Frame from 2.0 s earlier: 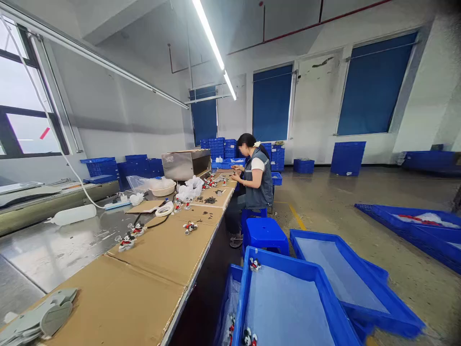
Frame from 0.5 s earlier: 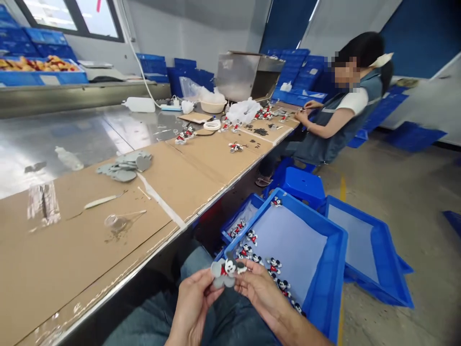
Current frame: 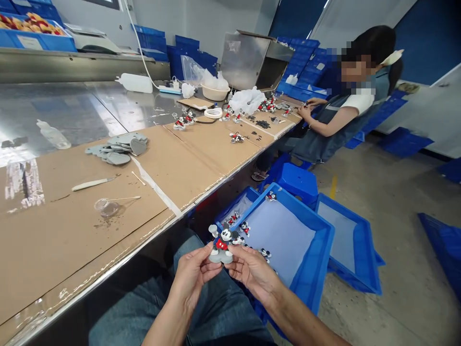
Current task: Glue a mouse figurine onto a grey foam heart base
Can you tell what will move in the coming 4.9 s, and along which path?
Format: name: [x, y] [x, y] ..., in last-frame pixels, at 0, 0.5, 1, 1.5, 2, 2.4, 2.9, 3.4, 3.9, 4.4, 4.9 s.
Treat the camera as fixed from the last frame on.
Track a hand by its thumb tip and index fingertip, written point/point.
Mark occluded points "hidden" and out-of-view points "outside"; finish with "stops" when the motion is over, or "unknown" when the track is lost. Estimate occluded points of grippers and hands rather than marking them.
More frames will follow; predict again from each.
mouse figurine with grey base: [223, 244] [220, 247] [221, 289] [218, 306] [220, 309] [220, 305] [223, 305] [224, 306] stops
left hand: [212, 243]/[217, 249] [212, 247]/[217, 249] [209, 270]/[207, 260] [212, 287]/[210, 285] [210, 291]/[209, 284] [208, 290]/[207, 280] [209, 293]/[209, 281] [211, 295]/[212, 284] [213, 296]/[213, 278] [213, 296]/[216, 282] [213, 299]/[215, 279]
right hand: [228, 244]/[226, 249] [226, 246]/[222, 249] [227, 277]/[231, 258] [226, 296]/[227, 274] [227, 295]/[231, 268] [229, 291]/[234, 266] [233, 293]/[236, 269] [235, 295]/[238, 270] [238, 297]/[243, 272] [239, 299]/[242, 278] [240, 301]/[243, 276]

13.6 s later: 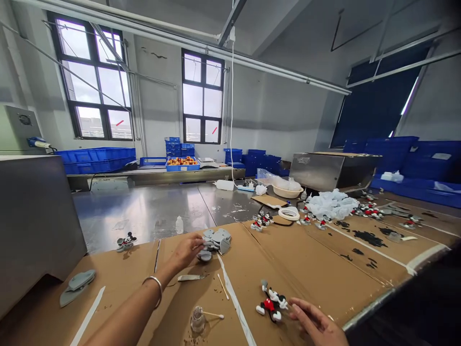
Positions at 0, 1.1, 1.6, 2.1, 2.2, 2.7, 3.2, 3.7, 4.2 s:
grey foam heart base: [205, 255] hidden [143, 332] stops
small translucent glue bottle: [179, 226] hidden [175, 231] [178, 307] [181, 306] [193, 303] stops

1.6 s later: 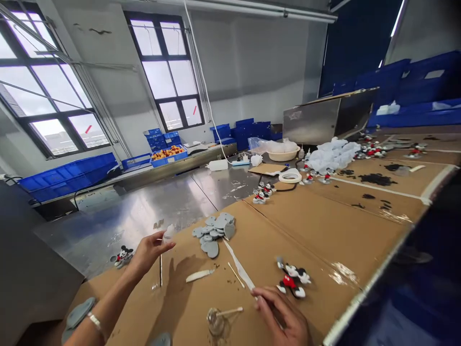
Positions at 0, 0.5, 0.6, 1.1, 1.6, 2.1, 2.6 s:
small translucent glue bottle: [169, 234] [186, 323] [190, 320] [200, 317] stops
left hand: [175, 241]/[173, 235] [178, 332]/[186, 308] [180, 327]/[189, 306] [190, 311]/[194, 313] [189, 309]/[193, 315] [186, 307]/[190, 313] [188, 315]/[194, 307]

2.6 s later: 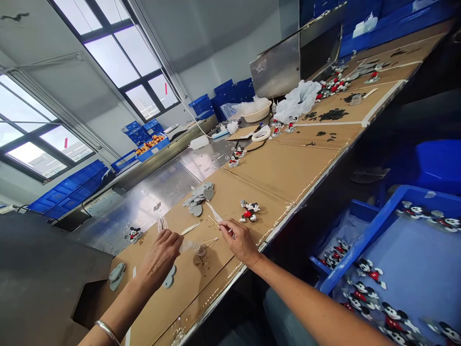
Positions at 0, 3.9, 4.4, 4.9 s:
mouse figurine: [249, 211] [258, 333] [220, 313] [194, 299]
small translucent glue bottle: [184, 246] [168, 201] stops
right hand: [223, 227]/[217, 226] [231, 319]/[247, 319] [209, 244]/[205, 244] [207, 239]/[205, 243]

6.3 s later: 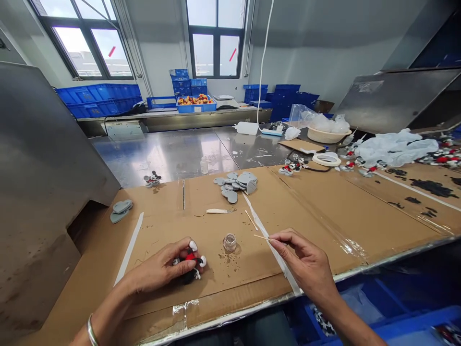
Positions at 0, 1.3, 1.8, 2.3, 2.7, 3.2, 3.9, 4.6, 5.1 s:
mouse figurine: [191, 259] [193, 299] [204, 293] [214, 288] [222, 283] [221, 284] [222, 285] stops
grey foam heart base: [187, 277] [189, 265] stops
wooden cotton swab: [264, 237] [244, 243] [245, 240] [243, 238] [242, 247] [244, 267] [244, 237] [236, 262] [229, 272]
left hand: [198, 259]/[200, 262] [191, 297]/[188, 281] unknown
right hand: [273, 238]/[272, 243] [252, 240]/[249, 244] [250, 237]/[247, 243] [247, 236]/[245, 242] [247, 242]/[246, 250] [248, 263]/[248, 271] [250, 235]/[248, 242] [242, 255]/[241, 265] [231, 268]/[231, 279]

